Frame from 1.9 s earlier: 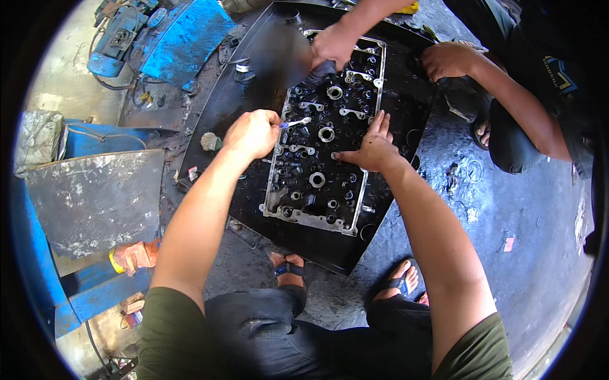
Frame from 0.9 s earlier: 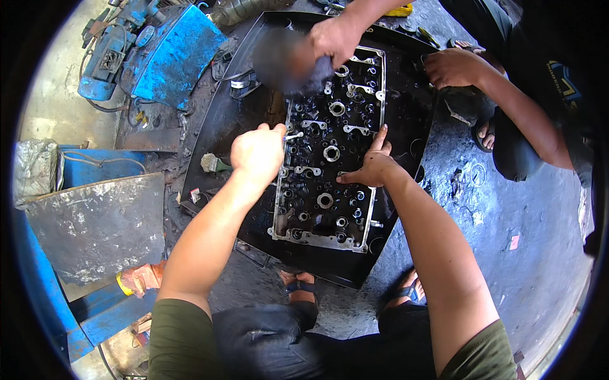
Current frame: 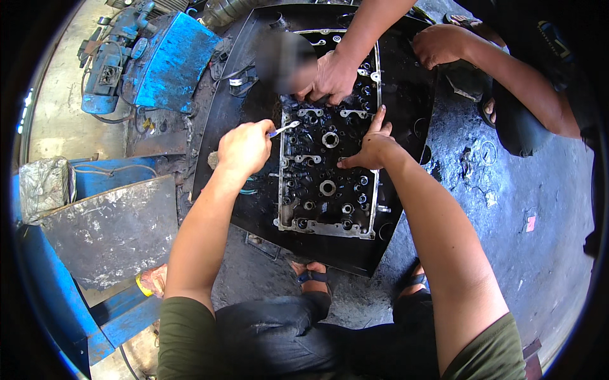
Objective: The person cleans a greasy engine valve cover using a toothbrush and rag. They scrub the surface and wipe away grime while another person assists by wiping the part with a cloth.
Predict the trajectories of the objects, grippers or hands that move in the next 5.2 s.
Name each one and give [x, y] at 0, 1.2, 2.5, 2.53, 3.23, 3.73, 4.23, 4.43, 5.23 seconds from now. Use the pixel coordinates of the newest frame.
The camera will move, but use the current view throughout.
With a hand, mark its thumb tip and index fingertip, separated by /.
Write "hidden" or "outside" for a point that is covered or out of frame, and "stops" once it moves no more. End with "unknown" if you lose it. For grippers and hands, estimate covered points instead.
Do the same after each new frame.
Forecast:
purple and white toothbrush: [280, 130] [281, 141] [382, 189] [373, 190] [284, 134] [289, 133] [301, 148] [298, 151] [278, 152]
left hand: [264, 138]/[267, 133] [265, 143]/[267, 142] [374, 203]/[372, 188] [356, 200]/[353, 188] [265, 128]/[263, 127] [271, 140]/[277, 133] [289, 158]/[291, 150] [286, 159]/[286, 153] [264, 164]/[255, 167]
right hand: [340, 167]/[384, 109] [334, 164]/[378, 109] [380, 75]/[387, 83] [378, 74]/[385, 82] [406, 84]/[415, 96] [398, 88]/[407, 92] [413, 91]/[421, 98] [412, 87]/[419, 99] [397, 127]/[410, 126]

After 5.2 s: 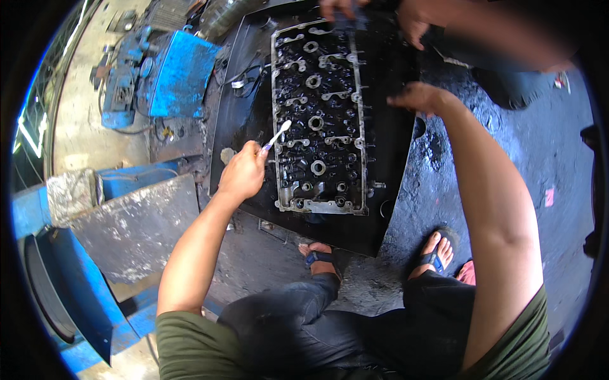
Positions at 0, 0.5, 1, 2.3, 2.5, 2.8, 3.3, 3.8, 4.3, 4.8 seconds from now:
purple and white toothbrush: [272, 141] [275, 189] stops
greasy engine cylinder head: [318, 122] [318, 122] [322, 119] [332, 121] [334, 119] [339, 117] [346, 116] [354, 105] [330, 109] [322, 126]
left hand: [261, 152]/[255, 157] [275, 195]/[268, 192] [299, 195]/[303, 185] [286, 171]/[304, 174] [284, 173]/[301, 176] [284, 174]/[300, 179] [300, 182]/[297, 184] [317, 180]/[307, 183] [322, 183]/[308, 183] [313, 157]/[313, 148]
right hand: [384, 103]/[401, 101] [327, 228]/[320, 201] [339, 173]/[341, 141] [355, 147]/[383, 123] [359, 147]/[386, 121] [371, 146]/[390, 122] [388, 143]/[405, 124] [389, 123]/[404, 102] [276, 170]/[290, 161] [254, 146]/[283, 163]

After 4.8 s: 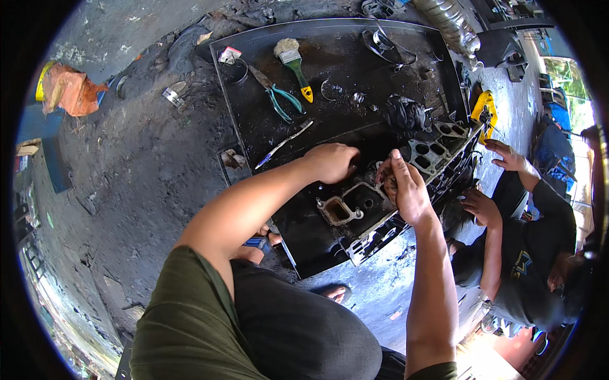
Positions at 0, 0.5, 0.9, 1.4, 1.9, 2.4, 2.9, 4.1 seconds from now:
long thin metal bolt: hidden hidden [358, 95] [351, 74] [341, 61] [472, 112] hidden hidden
left hand: [352, 172]/[355, 163] [364, 174]/[372, 172] [359, 106]/[354, 108] [350, 87]/[343, 93] [338, 75]/[335, 81] [475, 127]/[465, 113] [443, 87]/[427, 79] [302, 90]/[296, 75]
right hand: [394, 149]/[376, 180] [407, 164]/[386, 197] [384, 171]/[377, 191] [327, 138]/[326, 144] [308, 149]/[310, 151] [366, 259]/[372, 249] [382, 250]/[385, 245] [388, 260]/[389, 258]

